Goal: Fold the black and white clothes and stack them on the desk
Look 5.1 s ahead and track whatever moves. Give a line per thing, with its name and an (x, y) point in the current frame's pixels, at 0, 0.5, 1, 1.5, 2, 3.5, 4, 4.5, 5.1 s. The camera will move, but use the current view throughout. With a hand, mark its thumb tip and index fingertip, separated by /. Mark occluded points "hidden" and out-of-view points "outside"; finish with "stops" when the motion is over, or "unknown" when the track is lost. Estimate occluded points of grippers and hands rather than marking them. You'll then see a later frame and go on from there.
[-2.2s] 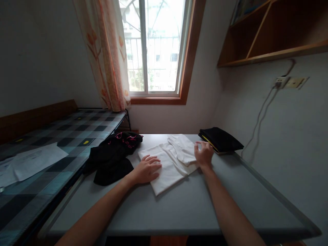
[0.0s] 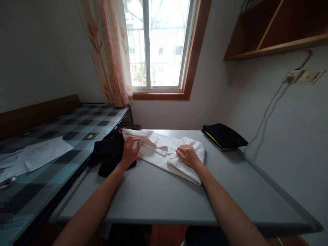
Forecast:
white shirt: (163, 154) (164, 155) (164, 157) (165, 159) (165, 157) (141, 145) (129, 144) (127, 144) (120, 145)
plain black garment: (225, 135) (225, 135) (225, 135) (225, 135) (225, 135) (225, 135) (225, 134) (202, 132) (165, 156)
left hand: (139, 143)/(140, 141) (154, 159)/(156, 155) (157, 159)/(159, 150) (151, 146)/(148, 136) (159, 158)/(163, 154) (120, 110)/(120, 109) (118, 148)/(122, 141) (119, 150)/(120, 140) (143, 159)/(146, 157)
right hand: (177, 150)/(177, 154) (177, 150)/(177, 153) (178, 151)/(180, 159) (178, 157)/(180, 151) (177, 126)/(177, 128) (198, 114)/(197, 118) (217, 142)/(222, 137) (205, 134)/(205, 135) (182, 136)/(179, 139)

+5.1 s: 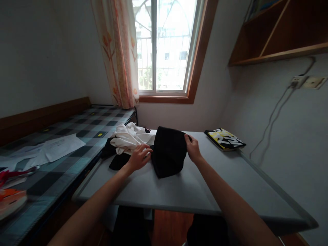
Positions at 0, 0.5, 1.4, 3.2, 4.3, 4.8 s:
plain black garment: (169, 152) (182, 155) (181, 162) (182, 153) (177, 156) (177, 164)
left hand: (149, 154)/(152, 152) (175, 174)/(177, 160) (154, 148)/(159, 140) (147, 140)/(148, 139) (153, 146)/(156, 140) (170, 165)/(170, 146)
right hand: (185, 135)/(182, 138) (183, 150)/(182, 146) (182, 151)/(184, 157) (216, 145)/(218, 144) (190, 154)/(193, 149) (181, 151)/(179, 151)

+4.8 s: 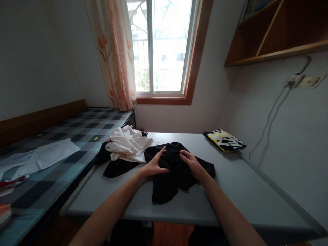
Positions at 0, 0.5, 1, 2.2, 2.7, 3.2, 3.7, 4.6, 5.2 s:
plain black garment: (175, 170) (145, 132) (121, 146) stops
black shirt with yellow and white print: (224, 141) (224, 141) (224, 141) (220, 142) (179, 151) (175, 147) (178, 148) (181, 154) (179, 157)
left hand: (168, 171)/(168, 150) (137, 133)/(134, 128) (141, 149)/(136, 135) (147, 151)/(139, 136) (160, 162)/(163, 157) (167, 158)/(168, 153) (164, 159)/(165, 153) (157, 152)/(159, 152) (168, 168)/(169, 157)
right hand: (179, 156)/(177, 155) (203, 146)/(202, 147) (192, 152)/(192, 152) (219, 152)/(216, 152) (177, 154)/(180, 152) (169, 158)/(172, 146) (195, 143)/(193, 142) (186, 153)/(186, 151) (180, 153)/(181, 158)

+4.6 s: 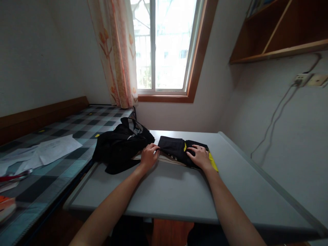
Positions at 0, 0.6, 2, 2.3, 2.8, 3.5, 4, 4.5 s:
black shirt with yellow and white print: (183, 152) (181, 155) (174, 169) (174, 170) (174, 165) (169, 166) (159, 168) (161, 169)
left hand: (158, 150)/(161, 150) (170, 166)/(171, 155) (163, 150)/(163, 147) (165, 151)/(164, 146) (155, 142)/(159, 146) (165, 150)/(161, 153) (160, 146)/(160, 145) (162, 148)/(162, 146)
right hand: (188, 152)/(187, 150) (181, 151)/(183, 156) (160, 145)/(162, 149) (166, 142)/(170, 146) (175, 133)/(179, 139) (172, 133)/(175, 138) (164, 149)/(161, 151) (163, 150)/(164, 149)

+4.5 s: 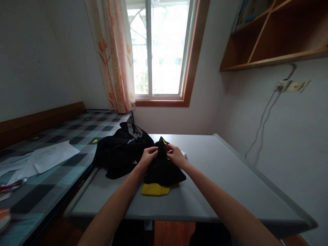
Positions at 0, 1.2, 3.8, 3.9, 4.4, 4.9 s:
black shirt with yellow and white print: (162, 170) (183, 149) (127, 149) stops
off-white garment: (183, 154) (183, 154) (171, 160) (171, 161) (170, 164) (171, 165)
left hand: (162, 151)/(162, 149) (152, 130)/(150, 129) (168, 147)/(168, 141) (170, 150)/(167, 141) (165, 148)/(162, 146) (159, 149)/(158, 149)
right hand: (163, 152)/(164, 151) (218, 117)/(218, 117) (178, 138)/(174, 139) (177, 140)/(173, 140) (185, 143)/(187, 144) (192, 140)/(194, 143)

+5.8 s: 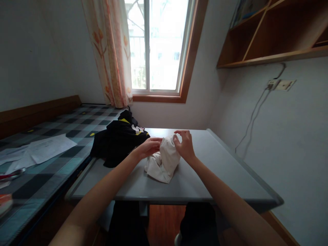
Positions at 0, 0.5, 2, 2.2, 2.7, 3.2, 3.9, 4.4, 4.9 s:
off-white garment: (163, 159) (160, 161) (166, 162) (166, 162) (166, 162) (166, 164) (161, 165) (173, 161) hidden
left hand: (164, 144)/(166, 141) (170, 146)/(169, 139) (171, 144)/(170, 138) (172, 144)/(171, 138) (164, 142)/(161, 146) (165, 146)/(165, 144) (164, 139)/(165, 142) (161, 142)/(160, 142) (160, 154)/(161, 154)
right hand: (173, 136)/(173, 136) (175, 133)/(176, 137) (172, 138)/(172, 132) (170, 142)/(170, 134) (184, 133)/(188, 134) (183, 134)/(185, 135) (178, 146)/(179, 138) (199, 116)/(194, 115) unknown

